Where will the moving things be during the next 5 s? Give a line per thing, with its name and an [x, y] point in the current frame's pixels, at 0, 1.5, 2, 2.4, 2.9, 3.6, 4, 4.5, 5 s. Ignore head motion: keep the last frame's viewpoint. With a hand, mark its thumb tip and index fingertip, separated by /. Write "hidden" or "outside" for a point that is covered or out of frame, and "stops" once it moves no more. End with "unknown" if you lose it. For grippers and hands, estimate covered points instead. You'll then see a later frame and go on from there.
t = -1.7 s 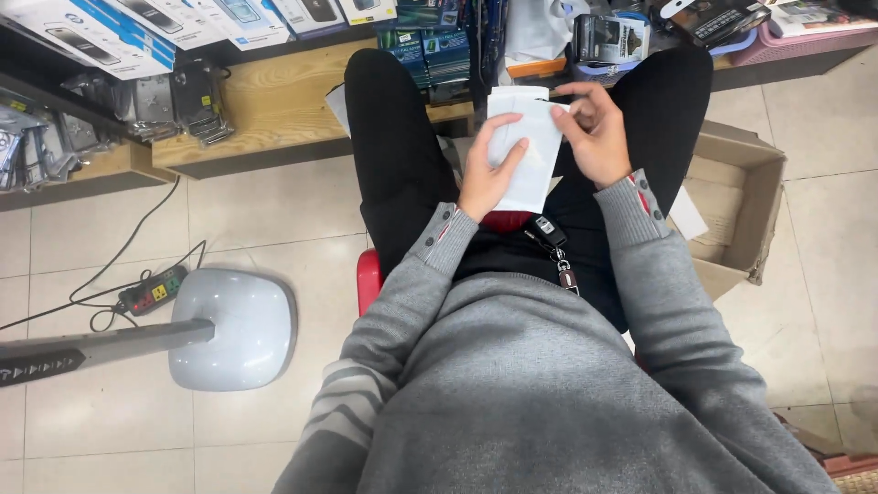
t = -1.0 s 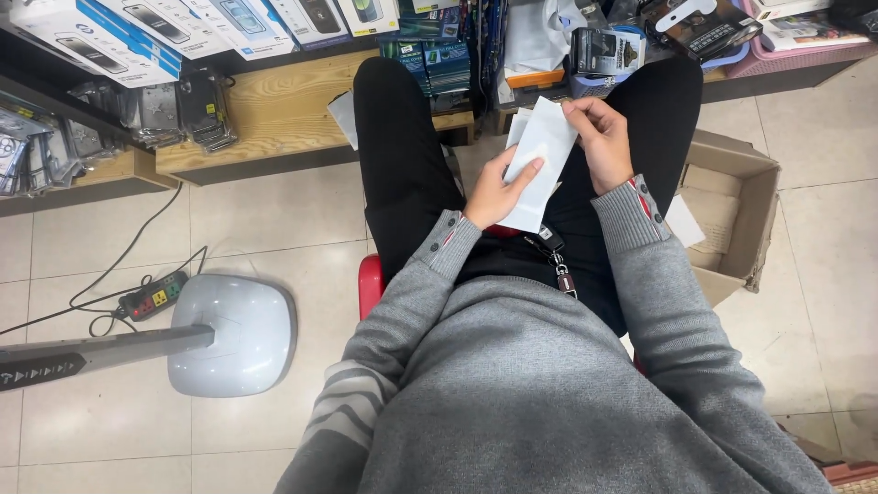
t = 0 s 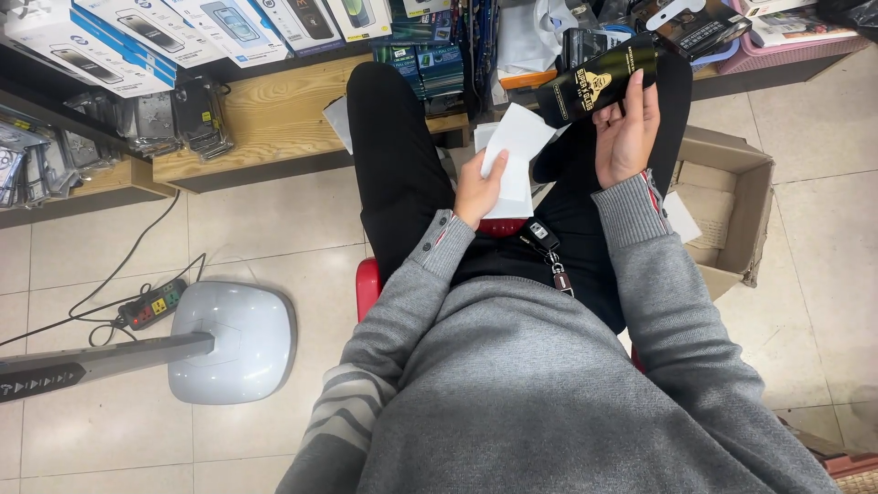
white paper sleeve: [513, 151] [513, 175] [505, 169] [515, 176] [527, 179] [510, 173] [523, 178] [529, 184] [519, 179]
black screen protector with gold print: [595, 82] [528, 99] [508, 91] [533, 98] [546, 109] [521, 93] [544, 103] [554, 119] [540, 105]
stack of white paper sleeves: [508, 189] [503, 200] [500, 194] [506, 203] [511, 209] [504, 202] [512, 209] stops
left hand: [504, 153]/[507, 149] [509, 147]/[517, 148] [498, 139]/[506, 145] [515, 142]/[521, 156] [520, 154]/[528, 159] [506, 140]/[514, 148] [525, 147]/[530, 161] [527, 160]/[535, 164] [514, 152]/[523, 150]
right hand: [638, 74]/[626, 76] [540, 117]/[532, 82] [508, 153]/[491, 133] [553, 111]/[529, 105] [581, 89]/[588, 52] [512, 154]/[495, 130] [558, 105]/[540, 105] [586, 86]/[585, 56] [526, 138]/[513, 105]

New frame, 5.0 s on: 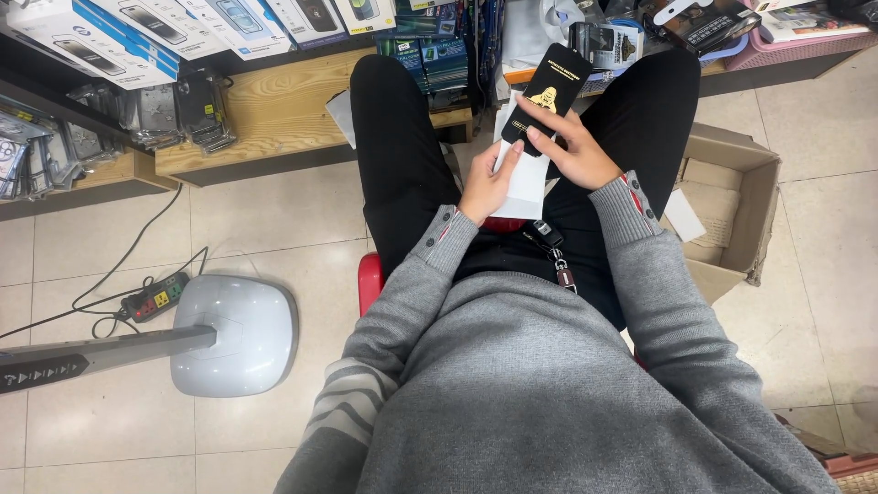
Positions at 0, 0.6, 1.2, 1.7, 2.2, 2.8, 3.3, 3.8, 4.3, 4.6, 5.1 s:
white paper sleeve: [524, 174] [528, 174] [531, 177] [518, 169] [509, 162] [525, 173] [522, 171] [510, 165] [523, 170] [532, 177] [525, 172]
black screen protector with gold print: [546, 99] [555, 99] [554, 104] [531, 91] [515, 84] [546, 97] [540, 95] [515, 87] [542, 94] [554, 105] [546, 98]
left hand: [519, 146]/[528, 145] [529, 142]/[536, 156] [525, 150]/[533, 153] [509, 140]/[519, 141] [499, 131]/[510, 138] [519, 144]/[529, 147] [515, 142]/[524, 144] [500, 132]/[509, 137] [515, 142]/[524, 147] [525, 150]/[534, 156] [517, 146]/[528, 147]
right hand: [531, 132]/[519, 99] [537, 128]/[518, 130] [584, 88]/[592, 48] [536, 129]/[523, 96] [530, 135]/[513, 137] [605, 77]/[580, 57] [567, 100]/[564, 63] [527, 148]/[511, 133] [573, 94]/[551, 83] [590, 84]/[600, 45] [538, 124]/[533, 83]

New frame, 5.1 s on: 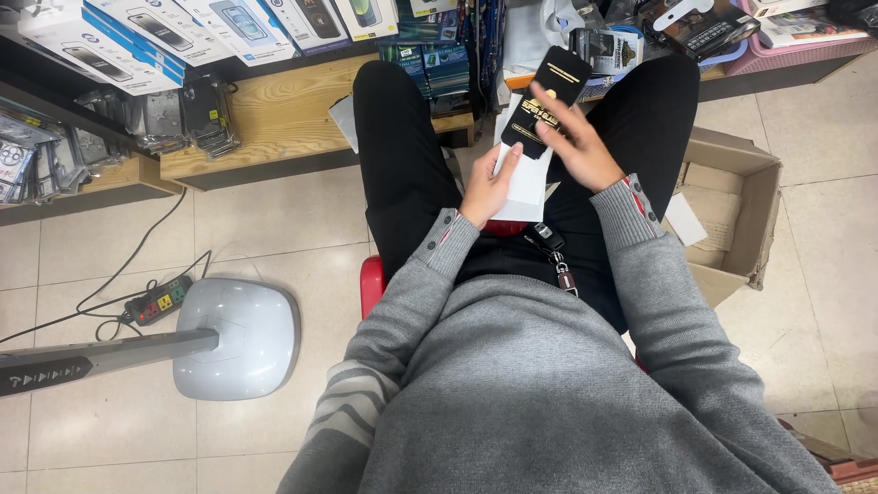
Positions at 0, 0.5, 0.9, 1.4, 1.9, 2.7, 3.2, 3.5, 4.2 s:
white paper sleeve: [525, 174] [523, 175] [531, 178] [532, 180] [518, 173] [528, 177] [513, 169] [509, 166] [518, 170]
black screen protector with gold print: [546, 102] [542, 99] [556, 108] [556, 111] [533, 96] [551, 106] [523, 93] [513, 89] [531, 93]
left hand: [517, 148]/[528, 150] [519, 142]/[527, 157] [524, 151]/[533, 153] [525, 154]/[534, 157] [513, 139]/[522, 151] [522, 151]/[531, 148] [508, 136]/[516, 145] [498, 135]/[509, 143] [508, 143]/[518, 144]
right hand: [538, 127]/[533, 87] [530, 140]/[514, 127] [570, 100]/[551, 84] [559, 107]/[563, 66] [524, 155]/[508, 128] [583, 90]/[597, 49] [529, 144]/[522, 109] [523, 158]/[510, 134] [572, 100]/[547, 93]

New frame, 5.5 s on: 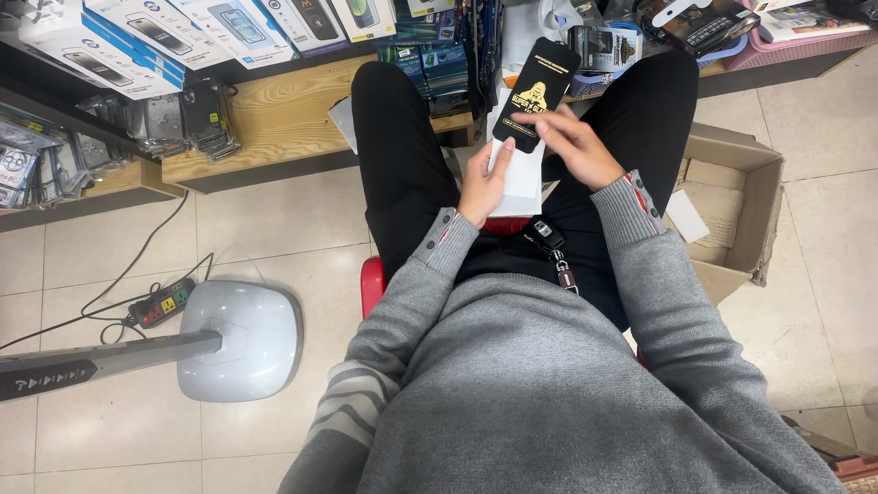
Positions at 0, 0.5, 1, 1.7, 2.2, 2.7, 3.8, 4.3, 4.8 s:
white paper sleeve: [520, 172] [530, 177] [516, 178] [528, 191] [514, 181] [526, 177] [510, 161] [524, 171] [518, 170]
black screen protector with gold print: [535, 95] [551, 108] [532, 100] [552, 123] [526, 102] [546, 106] [519, 92] [548, 100] [541, 115]
stack of white paper sleeves: [514, 206] [517, 211] [513, 210] [514, 225] [511, 213] [514, 211] [510, 199] [515, 211] [487, 131]
left hand: [515, 138]/[522, 153] [528, 148]/[535, 159] [508, 149]/[518, 146] [523, 165]/[533, 162] [507, 147]/[516, 155] [518, 150]/[528, 147] [499, 141]/[507, 138] [521, 151]/[530, 146] [510, 139]/[515, 134]
right hand: [539, 125]/[518, 113] [571, 89]/[582, 49] [522, 157]/[501, 136] [568, 106]/[576, 64] [516, 168]/[498, 138] [568, 95]/[572, 54] [557, 107]/[549, 80] [563, 103]/[560, 103] [551, 111]/[557, 114]

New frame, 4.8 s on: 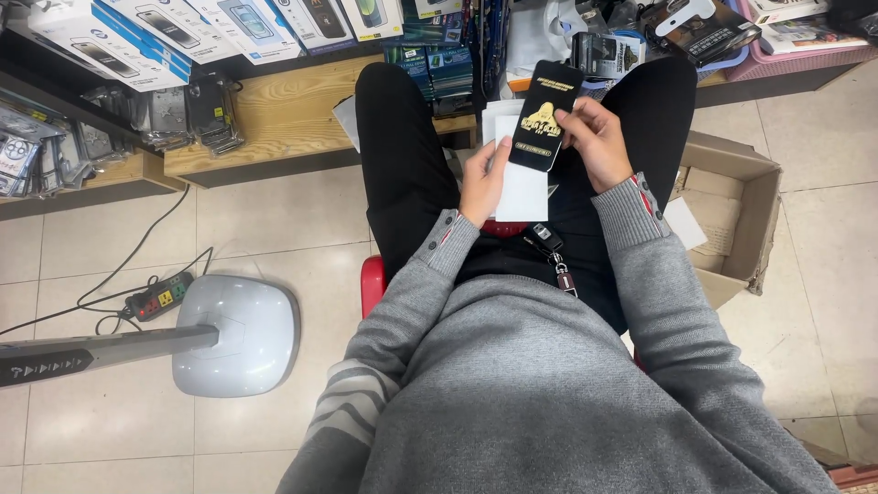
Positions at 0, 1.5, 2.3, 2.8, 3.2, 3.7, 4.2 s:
white paper sleeve: [520, 170] [530, 180] [530, 183] [527, 178] [525, 176] [560, 118] [760, 116]
black screen protector with gold print: [545, 117] [567, 89] [555, 112] [539, 119] hidden hidden hidden
white paper sleeve: hidden hidden hidden hidden hidden [514, 180] [519, 162]
stack of white paper sleeves: [491, 130] [508, 131] [509, 131] [504, 131] [502, 123] [508, 155] [514, 164]
left hand: [513, 139]/[518, 134] [521, 152]/[530, 146] [525, 154]/[535, 150] [519, 151]/[527, 144] [518, 145]/[522, 140] [508, 142]/[524, 141] [512, 144]/[533, 150]
right hand: [555, 113]/[560, 116] [580, 96]/[580, 99] [578, 96]/[581, 74] [560, 108]/[551, 110] [547, 121]/[542, 124] [600, 91]/[601, 84] [819, 127]/[815, 128]

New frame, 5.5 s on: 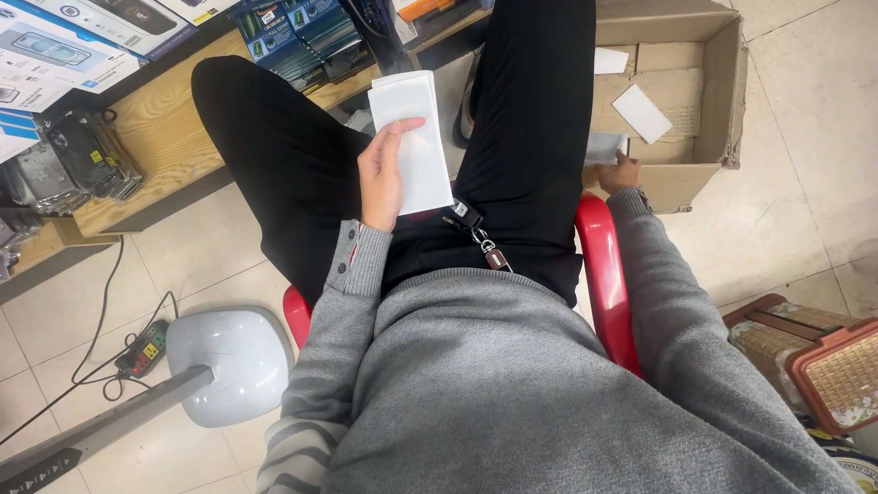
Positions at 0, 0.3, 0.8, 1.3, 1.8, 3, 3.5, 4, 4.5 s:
white paper sleeve: [601, 148] [602, 148] [598, 169] hidden hidden hidden hidden hidden hidden
white paper sleeve: [413, 144] [412, 143] [413, 147] [409, 150] [424, 129] [413, 117] [420, 147] [426, 161] [400, 150]
black screen protector with gold print: hidden hidden hidden hidden hidden [472, 16] [439, 61] [419, 75] [379, 62]
stack of white paper sleeves: [406, 147] [407, 146] [406, 149] [368, 102] [389, 111] [419, 173] [424, 199] [425, 199] [415, 194]
left hand: [394, 130]/[423, 123] [395, 129]/[421, 123] [403, 136]/[410, 120] [401, 137]/[383, 112] [421, 142]/[417, 113] [405, 134]/[405, 118] [398, 132]/[424, 153] [408, 137]/[425, 148] [378, 129]/[400, 137]
right hand: [596, 163]/[619, 152] [596, 162]/[612, 152] outside [411, 85]/[410, 67] [442, 43]/[435, 50] outside [455, 21]/[445, 19] [428, 45]/outside [404, 103]/[376, 77]

